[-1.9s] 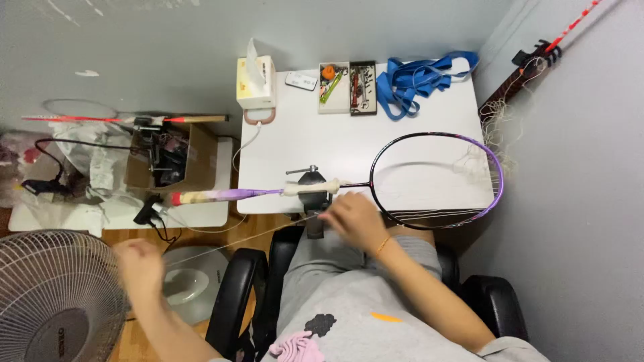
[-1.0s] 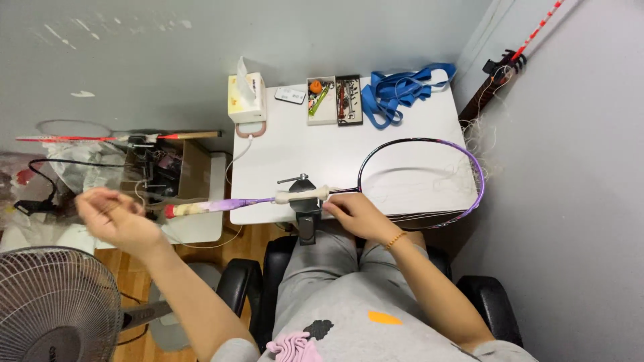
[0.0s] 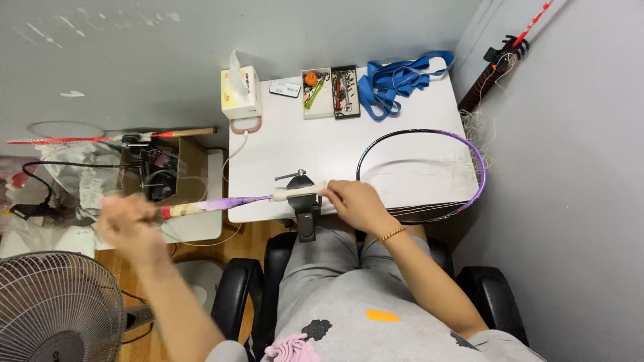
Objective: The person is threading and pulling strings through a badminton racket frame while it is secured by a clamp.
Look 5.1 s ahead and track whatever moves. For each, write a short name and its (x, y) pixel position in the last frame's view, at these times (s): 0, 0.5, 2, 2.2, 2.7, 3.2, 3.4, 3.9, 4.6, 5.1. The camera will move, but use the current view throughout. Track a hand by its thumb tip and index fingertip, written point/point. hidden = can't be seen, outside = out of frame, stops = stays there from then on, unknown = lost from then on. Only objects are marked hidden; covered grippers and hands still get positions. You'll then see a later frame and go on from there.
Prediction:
white racket string: (302, 199) (333, 212) (334, 147) (323, 153) (346, 158) (405, 180) (412, 179) (434, 180) (339, 153) (337, 153)
left hand: (109, 198)/(134, 219) (315, 205)/(310, 206) (295, 133)/(285, 137) (243, 106)/(245, 123) (360, 190)/(364, 199) (286, 160)/(290, 178) (284, 142)/(292, 158) (146, 105)/(170, 115) (343, 169)/(353, 146) (186, 93)/(208, 109)
right hand: (323, 193)/(333, 197) (341, 192)/(344, 198) (363, 19)/(343, 63) outside (336, 71)/(326, 94) (470, 127)/(483, 119) (485, 160)/(484, 157) (624, 145)/(623, 141) (359, 52)/(363, 60) (333, 191)/(328, 189)

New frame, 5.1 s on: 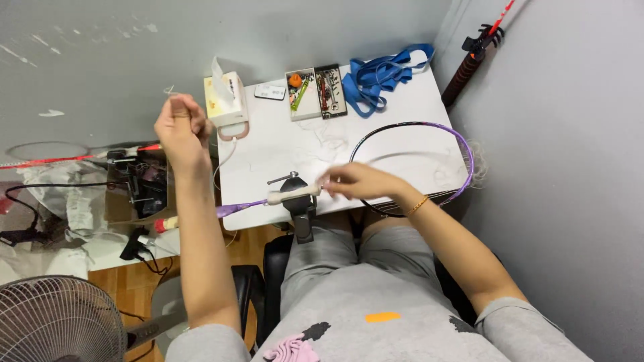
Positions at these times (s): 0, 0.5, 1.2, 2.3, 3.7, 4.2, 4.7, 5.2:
white racket string: (327, 151) (336, 150) (343, 152) (338, 146) (361, 150) (324, 149) (305, 161) (305, 152)
left hand: (172, 98)/(196, 112) (331, 189)/(342, 183) (349, 186)/(357, 177) (139, 89)/(128, 82) (126, 111)/(141, 118) (344, 183)/(354, 175) (234, 109)/(250, 96) (334, 169)/(343, 172)
right hand: (326, 189)/(321, 188) (371, 49)/(361, 25) (405, 18)/(390, 36) (322, 189)/(322, 196) (309, 175)/(307, 151) (357, 60)/(347, 90) (335, 155)/(346, 168) (357, 133)/(367, 127)

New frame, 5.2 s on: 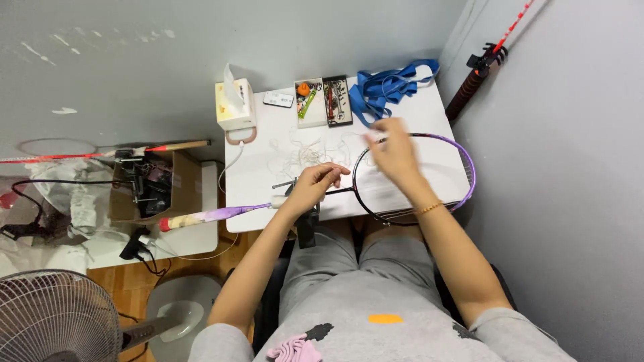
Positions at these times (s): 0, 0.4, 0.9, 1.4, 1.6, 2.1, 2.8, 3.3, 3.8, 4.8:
white racket string: (310, 154) (313, 150) (313, 143) (321, 149) (320, 150) (329, 144) (327, 150) (338, 148) (317, 160) (338, 144)
left hand: (337, 171)/(346, 175) (331, 169)/(332, 168) (329, 165)/(325, 162) (278, 142)/(298, 143) (253, 137)/(271, 130) (299, 163)/(297, 142) (312, 217)/(310, 215) (340, 166)/(328, 124) (284, 158)/(296, 169) (346, 190)/(332, 170)
right hand: (362, 137)/(372, 131) (374, 123)/(377, 132) (329, 172)/(324, 172) (346, 112)/(342, 131) (368, 71)/(356, 92) (332, 189)/(332, 212) (320, 211)/(307, 208) (371, 93)/(362, 104) (419, 200)/(419, 216) (369, 128)/(363, 130)

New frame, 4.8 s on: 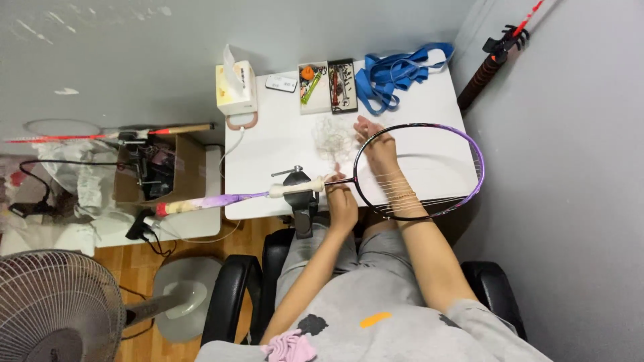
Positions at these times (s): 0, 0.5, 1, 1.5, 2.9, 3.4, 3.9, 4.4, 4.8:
white racket string: (337, 141) (348, 153) (348, 151) (345, 150) (350, 148) (350, 148) (349, 148) (354, 147) (344, 150)
left hand: (345, 188)/(331, 168) (347, 187)/(352, 174) (346, 184)/(347, 166) (343, 192)/(345, 186) (343, 176)/(347, 171) (342, 176)/(346, 172) (344, 177)/(347, 173) (349, 174)/(350, 156) (350, 177)/(348, 176)
right hand: (369, 124)/(363, 126) (373, 203)/(380, 193) (347, 182)/(349, 174) (342, 175)/(341, 170) (366, 177)/(370, 169) (368, 174)/(371, 177) (365, 181)/(370, 178) (365, 178)/(370, 179) (360, 188)/(363, 182)

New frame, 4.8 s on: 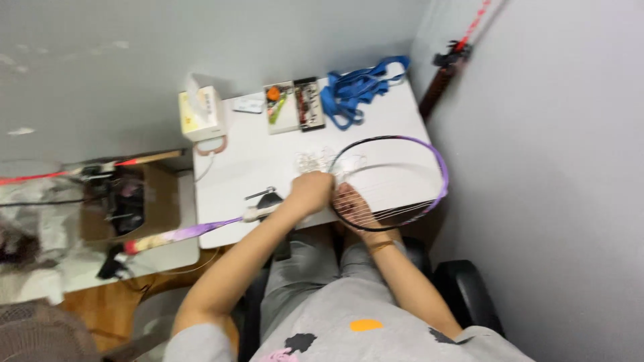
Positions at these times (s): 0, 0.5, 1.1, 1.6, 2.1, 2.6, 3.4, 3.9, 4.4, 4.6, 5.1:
white racket string: (322, 163) (317, 173) (321, 179) (320, 179) (318, 181) (317, 181) (318, 179) stops
left hand: (329, 190)/(328, 189) (366, 143)/(368, 140) (423, 161)/(423, 161) (409, 166)/(419, 157) (416, 162)/(412, 154) (419, 166)/(413, 162) (420, 167)/(419, 161) (422, 168)/(422, 165) stops
right hand: (341, 199)/(344, 193) (338, 186)/(331, 179) (368, 195)/(362, 189) (336, 191)/(332, 189) (331, 195)/(329, 196) (331, 197)/(329, 195) (338, 198)/(336, 196) (332, 201)/(333, 199) (330, 201)/(330, 201) (331, 199)/(330, 200) (336, 194)/(333, 192)

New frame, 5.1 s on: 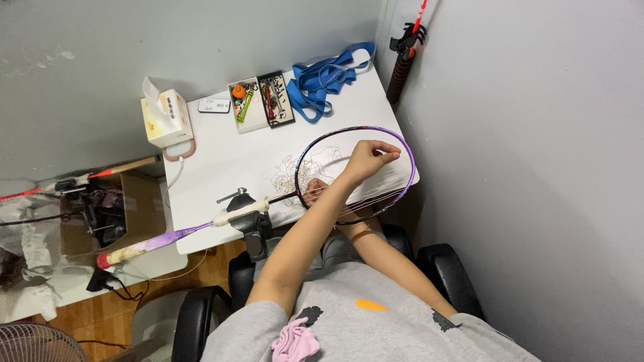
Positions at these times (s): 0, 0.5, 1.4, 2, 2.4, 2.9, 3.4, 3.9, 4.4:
left hand: (397, 156)/(398, 153) (405, 152)/(404, 149) (399, 149)/(400, 147) (398, 149)/(400, 147) (400, 148)/(402, 147) (407, 149)/(402, 155) (419, 147)/(405, 144) (413, 139)/(411, 143) (441, 195)/(438, 207)
right hand: (316, 188)/(313, 188) (317, 186)/(312, 188) (317, 189)/(313, 187) (319, 188)/(314, 186) (319, 187)/(314, 183) (315, 183)/(308, 185) (320, 184)/(308, 182) (395, 177)/(386, 169) (433, 133)/(409, 131)

